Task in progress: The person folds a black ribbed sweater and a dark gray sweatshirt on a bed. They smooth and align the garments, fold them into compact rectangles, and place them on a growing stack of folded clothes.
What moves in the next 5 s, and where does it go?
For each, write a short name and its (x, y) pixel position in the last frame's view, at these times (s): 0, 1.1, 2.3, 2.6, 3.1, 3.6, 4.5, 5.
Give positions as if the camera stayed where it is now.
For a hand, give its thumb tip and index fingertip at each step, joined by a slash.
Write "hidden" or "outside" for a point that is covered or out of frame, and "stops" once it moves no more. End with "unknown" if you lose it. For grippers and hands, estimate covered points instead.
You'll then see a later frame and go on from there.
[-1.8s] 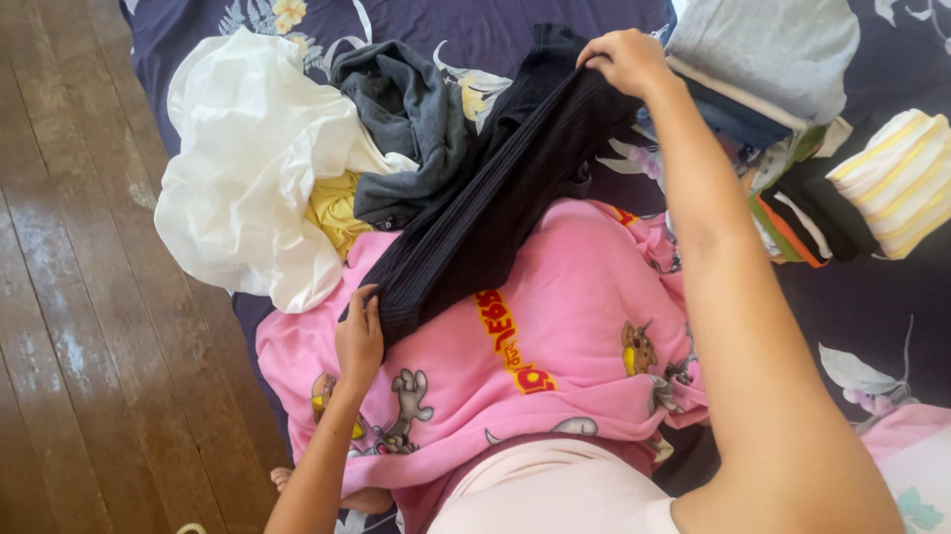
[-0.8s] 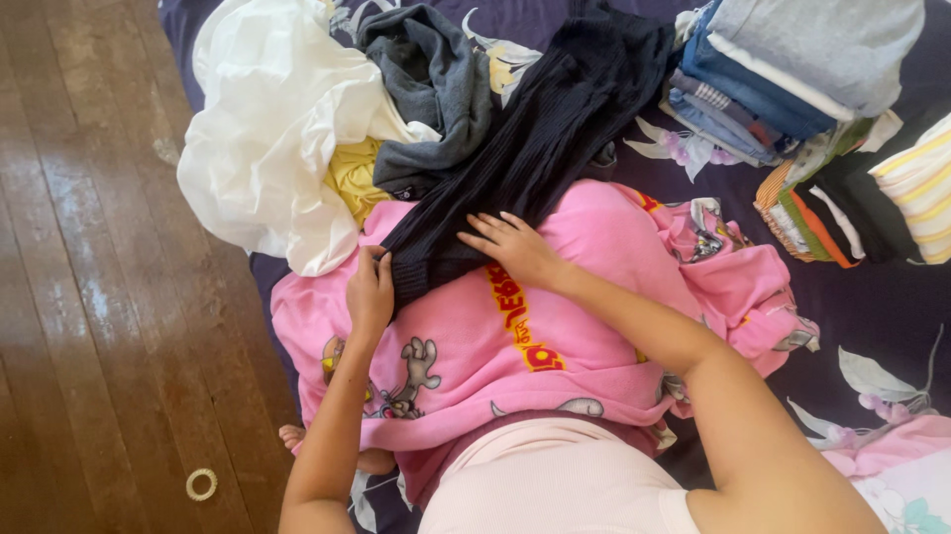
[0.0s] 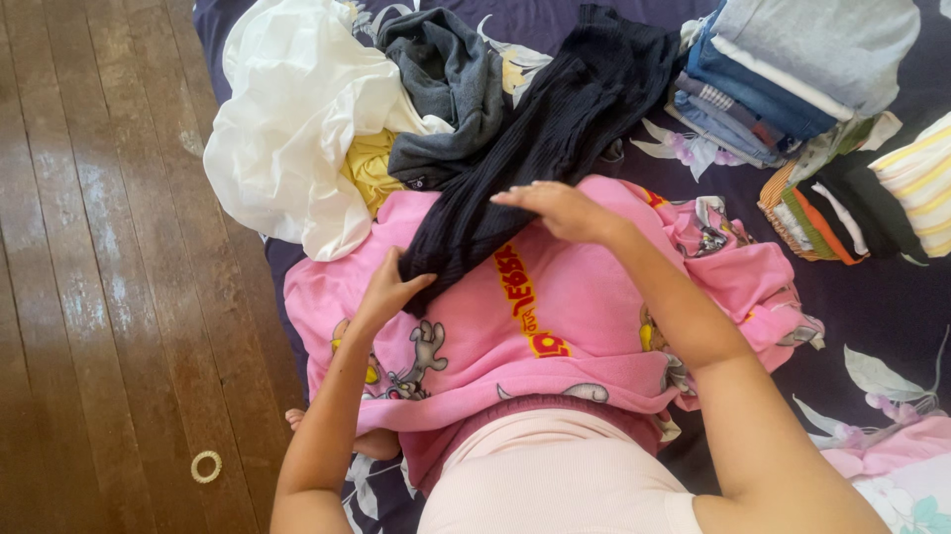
black ribbed sweater: (532, 156) (558, 151) (614, 166) (607, 164) (605, 169) (611, 175) (617, 174) (615, 157)
left hand: (433, 277)/(416, 256) (468, 268)/(482, 230) (588, 245)/(589, 239) (574, 225)/(577, 225) (567, 221)/(576, 221) (561, 229)/(556, 220) (564, 279)/(578, 250) (594, 252)/(609, 230)
right hand: (548, 214)/(494, 197) (531, 253)/(497, 220) (643, 178)/(635, 168) (630, 180)/(626, 170) (662, 253)/(664, 245) (675, 249)/(680, 240) (680, 275)/(676, 257) (628, 265)/(626, 220)

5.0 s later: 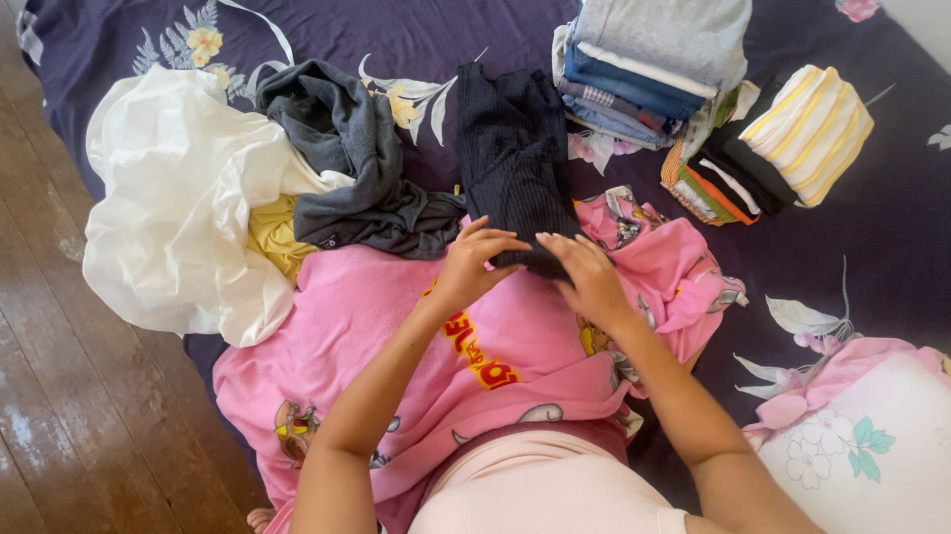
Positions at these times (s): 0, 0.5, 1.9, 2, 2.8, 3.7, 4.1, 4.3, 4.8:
black ribbed sweater: (516, 175) (543, 188) (538, 283) (538, 282) (558, 277) outside (553, 252) stops
left hand: (520, 269)/(528, 245) (533, 229)/(542, 183) (507, 348)/(533, 326) (507, 349)/(533, 328) (542, 290)/(560, 263) outside (517, 289)/(555, 272) (510, 319)/(541, 296) (501, 312)/(538, 290)
right hand: (554, 275)/(540, 234) (613, 249)/(578, 212) (545, 155)/(549, 153) (550, 145)/(553, 144) (607, 257)/(598, 222) outside (609, 274)/(581, 273) (603, 305)/(577, 297) (609, 327)/(583, 295)

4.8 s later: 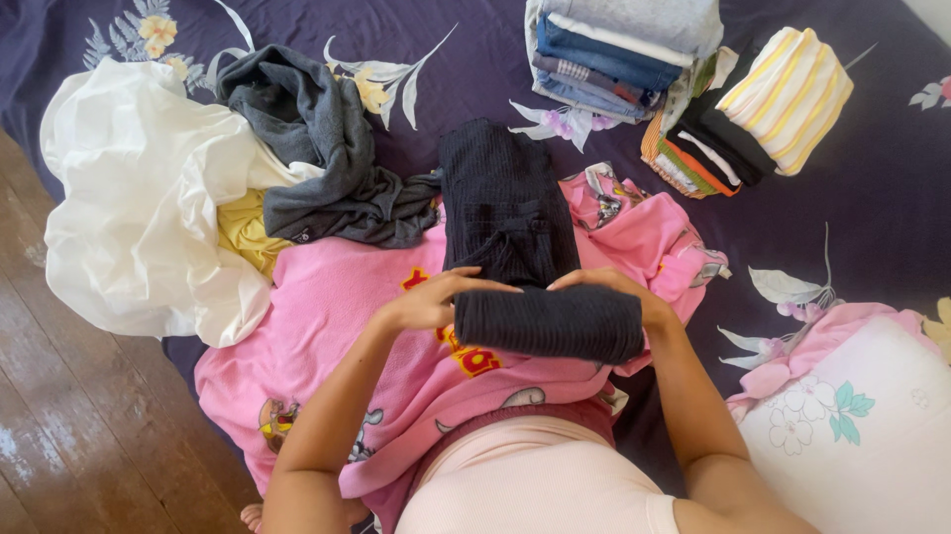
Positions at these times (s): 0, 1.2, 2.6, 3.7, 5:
black ribbed sweater: (523, 260) (519, 229) (528, 227) (510, 241) (504, 244)
left hand: (473, 317)/(510, 292) (481, 269)/(485, 260) (480, 290)/(488, 263) (467, 268)/(471, 263) (450, 223)/(440, 223)
right hand: (584, 327)/(557, 295) (566, 263)/(558, 247) (589, 252)/(579, 236) (562, 259)/(546, 254) (572, 221)/(571, 228)

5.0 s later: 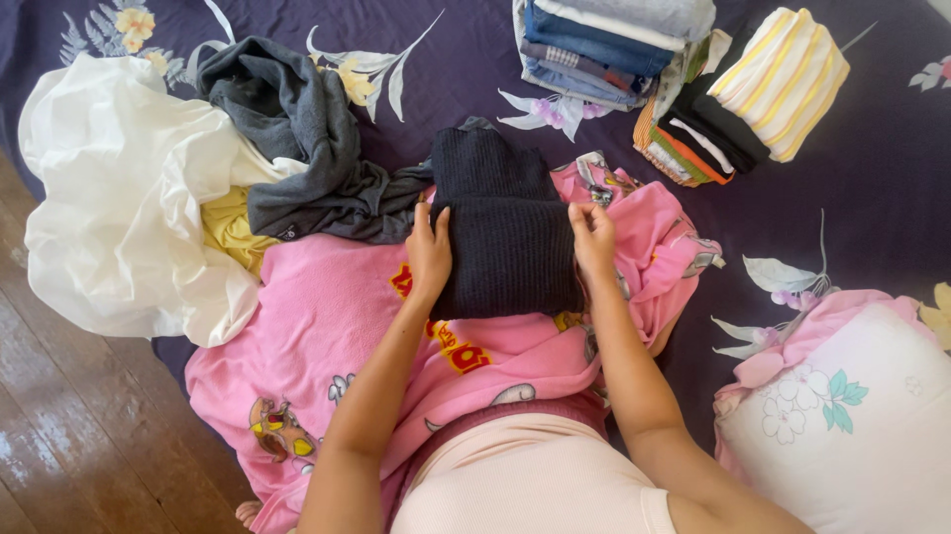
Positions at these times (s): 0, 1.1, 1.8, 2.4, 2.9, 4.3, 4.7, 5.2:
black ribbed sweater: (502, 230) (503, 222) (503, 231) (518, 254) (516, 204) (503, 212) stops
left hand: (445, 209)/(435, 210) (454, 235)/(477, 207) (435, 246)/(476, 221) (450, 270)/(480, 242) (458, 238)/(461, 234) (426, 231)/(413, 205) (481, 161)/(469, 143) (476, 161)/(455, 155)
right hand: (572, 205)/(571, 212) (565, 242)/(551, 206) (553, 246)/(545, 213) (569, 259)/(553, 238) (574, 223)/(566, 225) (573, 221)/(585, 195) (541, 163)/(544, 150) (542, 159)/(549, 162)

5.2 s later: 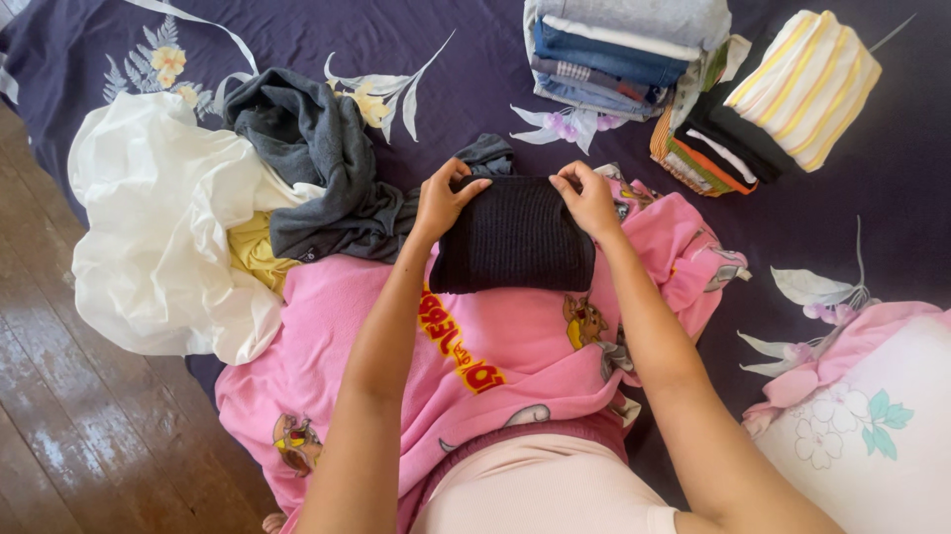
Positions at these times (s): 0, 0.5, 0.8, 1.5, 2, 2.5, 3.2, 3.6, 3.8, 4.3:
black ribbed sweater: (514, 234) (516, 238) (509, 240) (511, 242) (505, 241) (525, 233) (565, 139) (573, 130) (569, 121) (533, 121)
left hand: (486, 182)/(466, 177) (520, 191)/(516, 156) (524, 205)/(516, 169) (469, 216)/(429, 201) (432, 238)/(464, 239) (492, 210)/(483, 177) (464, 89)/(528, 96) (483, 146)/(475, 131) (486, 150)/(497, 139) (440, 142)/(483, 128)
right hand: (553, 177)/(561, 179) (547, 184)/(546, 152) (534, 208)/(546, 175) (539, 207)/(547, 168) (507, 213)/(503, 183) (535, 214)/(513, 153) (623, 130)/(601, 102) (630, 104)/(614, 88) (618, 90)/(606, 74) (576, 75)/(564, 65)

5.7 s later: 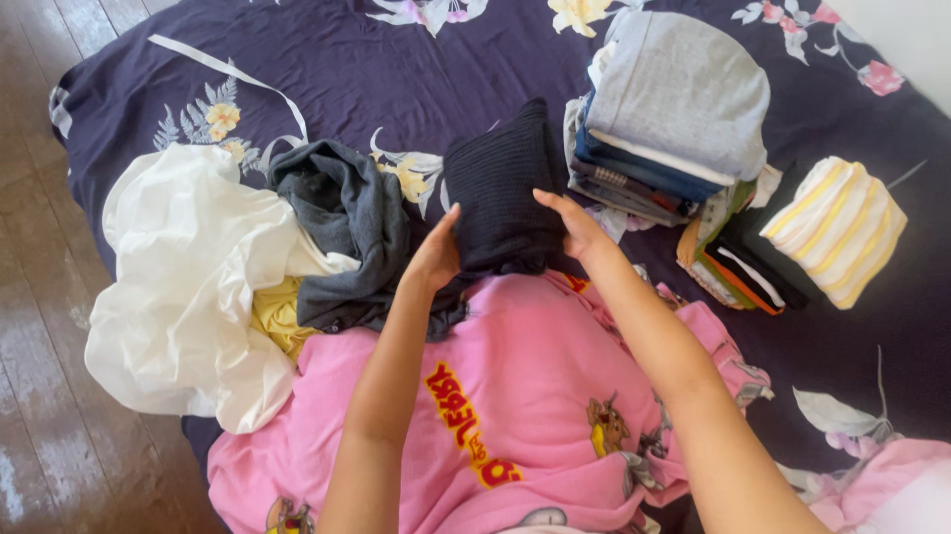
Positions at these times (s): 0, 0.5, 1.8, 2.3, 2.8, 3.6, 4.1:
black ribbed sweater: (505, 193) (509, 109) (504, 115) (507, 122) stops
dark gray sweatshirt: (361, 240) (361, 240) (361, 240) (361, 240) (361, 240) (395, 234) (417, 220)
left hand: (456, 205)/(478, 208) (482, 145)/(466, 133) (509, 169)/(494, 136) (482, 225)/(463, 179) (411, 256)/(412, 228) (360, 294)/(339, 276) (349, 290)/(338, 275)
right hand: (540, 193)/(523, 196) (538, 123)/(534, 121) (511, 145)/(522, 116) (520, 195)/(535, 159) (524, 220)/(535, 183) (408, 269)/(384, 244) (521, 212)/(514, 220)

